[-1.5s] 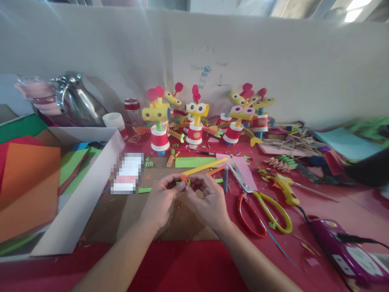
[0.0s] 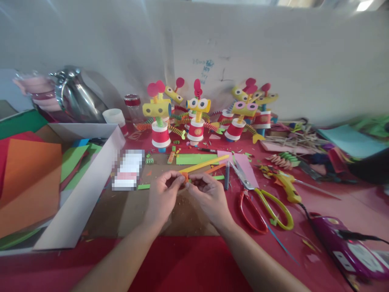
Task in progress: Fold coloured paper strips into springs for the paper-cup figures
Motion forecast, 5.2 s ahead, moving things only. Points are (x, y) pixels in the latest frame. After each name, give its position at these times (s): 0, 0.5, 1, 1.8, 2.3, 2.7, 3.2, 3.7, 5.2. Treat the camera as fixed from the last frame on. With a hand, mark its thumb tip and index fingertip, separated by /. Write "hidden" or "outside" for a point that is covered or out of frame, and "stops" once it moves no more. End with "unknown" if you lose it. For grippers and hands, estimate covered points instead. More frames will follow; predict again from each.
left hand: (186, 175)/(186, 178) (183, 172)/(186, 176) (189, 178)/(189, 179) (191, 180)/(186, 178) (193, 181)/(186, 180) (189, 178)/(184, 179) (187, 176)/(184, 177) (192, 179)/(189, 173) (191, 182)/(188, 176)
right hand: (187, 183)/(187, 179) (190, 180)/(191, 177) (190, 180)/(193, 177) (192, 180)/(195, 176) (191, 182)/(194, 177) (190, 181)/(189, 175) (189, 181)/(188, 174) (190, 180)/(193, 176) (186, 188)/(186, 172)

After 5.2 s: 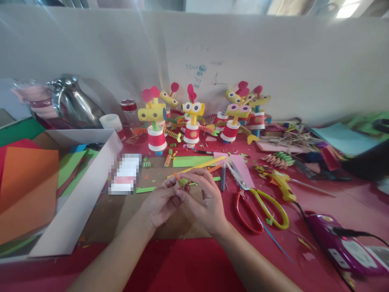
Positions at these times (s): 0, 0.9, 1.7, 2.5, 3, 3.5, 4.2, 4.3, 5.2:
orange and green folded paper spring: (182, 181) (174, 175) (174, 175) (176, 177) (176, 178) (180, 178) (184, 180) (185, 181) (188, 186)
scissors with red and yellow handles: (251, 196) (249, 197) (263, 205) (208, 241) (207, 244) (236, 221) (242, 220) stops
yellow hot glue gun: (280, 182) (280, 182) (280, 182) (280, 182) (280, 182) (280, 182) (280, 180) (280, 180) (261, 239)
left hand: (185, 185)/(183, 178) (177, 177)/(174, 173) (176, 177)/(171, 177) (180, 182)/(176, 180) (180, 181)/(177, 182) (178, 181)/(174, 180) (183, 183)/(183, 174) (183, 184)/(184, 175) (190, 190)/(187, 178)
right hand: (181, 190)/(180, 175) (242, 202)/(244, 191) (266, 214)/(266, 197) (224, 243)/(214, 212) (223, 243)/(212, 212) (241, 223)/(239, 202) unknown

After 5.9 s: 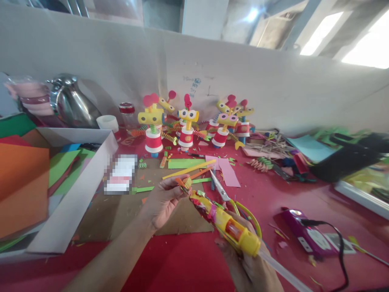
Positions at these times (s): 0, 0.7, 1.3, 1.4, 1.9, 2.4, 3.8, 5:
yellow hot glue gun: (227, 225) (226, 224) (226, 225) (227, 226) (227, 227) (230, 229) (255, 185) (255, 185)
left hand: (185, 188)/(184, 176) (185, 188)/(185, 177) (185, 187)/(184, 177) (186, 188)/(185, 177) (186, 188)/(185, 176) (183, 187)/(184, 176) (181, 181)/(179, 178) (184, 183)/(184, 178)
right hand: (222, 241)/(223, 215) (221, 238)/(220, 213) (221, 235)/(216, 213) (221, 236)/(217, 212) (220, 238)/(214, 216) (222, 240)/(220, 217) (190, 187)/(189, 179) (188, 187)/(185, 180)

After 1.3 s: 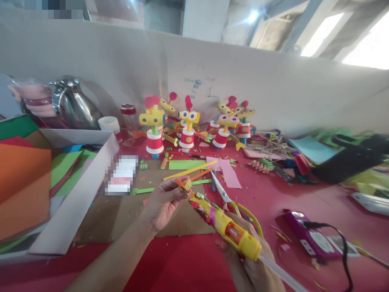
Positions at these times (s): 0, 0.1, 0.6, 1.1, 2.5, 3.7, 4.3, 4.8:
yellow hot glue gun: (227, 227) (228, 228) (228, 230) (231, 231) (256, 186) stops
right hand: (222, 237)/(217, 215) (223, 238)/(218, 214) (222, 240)/(216, 218) (224, 242)/(221, 219) (191, 188)/(190, 180) (189, 188)/(186, 181) (189, 186)/(189, 182) (187, 189)/(188, 184)

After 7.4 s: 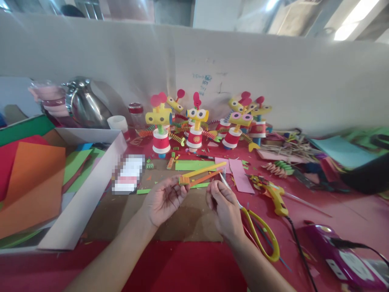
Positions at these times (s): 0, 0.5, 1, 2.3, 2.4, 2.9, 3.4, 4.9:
orange and green folded paper spring: (185, 180) (190, 185) (193, 186) (193, 189) (193, 189) (194, 189) (195, 192) (194, 187)
left hand: (178, 180)/(178, 177) (185, 184)/(184, 180) (188, 185)/(188, 183) (194, 191)/(193, 193) (194, 191)/(194, 192) (195, 192)/(193, 187) (196, 192)/(191, 190) (195, 189)/(192, 180)
right hand: (212, 182)/(209, 194) (208, 182)/(206, 184) (203, 186)/(202, 187) (195, 190)/(195, 187) (195, 190)/(195, 187) (197, 189)/(197, 186) (195, 192)/(196, 188) (197, 191)/(194, 181)

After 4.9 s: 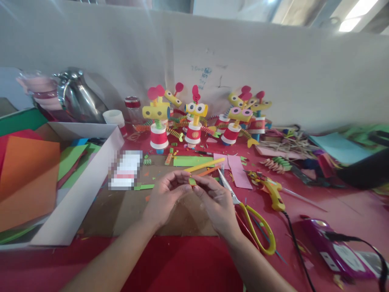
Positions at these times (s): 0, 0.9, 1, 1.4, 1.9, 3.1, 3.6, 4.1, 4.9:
orange and green folded paper spring: (192, 182) (191, 185) (191, 186) (190, 184) (189, 187) (190, 185) (184, 179) stops
scissors with red and yellow handles: (243, 209) (243, 209) (243, 209) (243, 209) (243, 209) (243, 209) (240, 209) (246, 227) (227, 234)
left hand: (193, 185)/(191, 175) (191, 187)/(191, 180) (191, 187)/(191, 181) (193, 190)/(190, 179) (189, 186)/(185, 182) (191, 186)/(188, 179) (183, 179)/(176, 176) (183, 180)/(175, 177) (183, 182)/(176, 179)
right hand: (195, 186)/(192, 176) (192, 189)/(195, 182) (192, 190)/(194, 183) (195, 188)/(193, 182) (198, 189)/(187, 191) (191, 191)/(190, 178) (250, 230)/(243, 209) (243, 250)/(244, 214) (228, 252)/(223, 219)

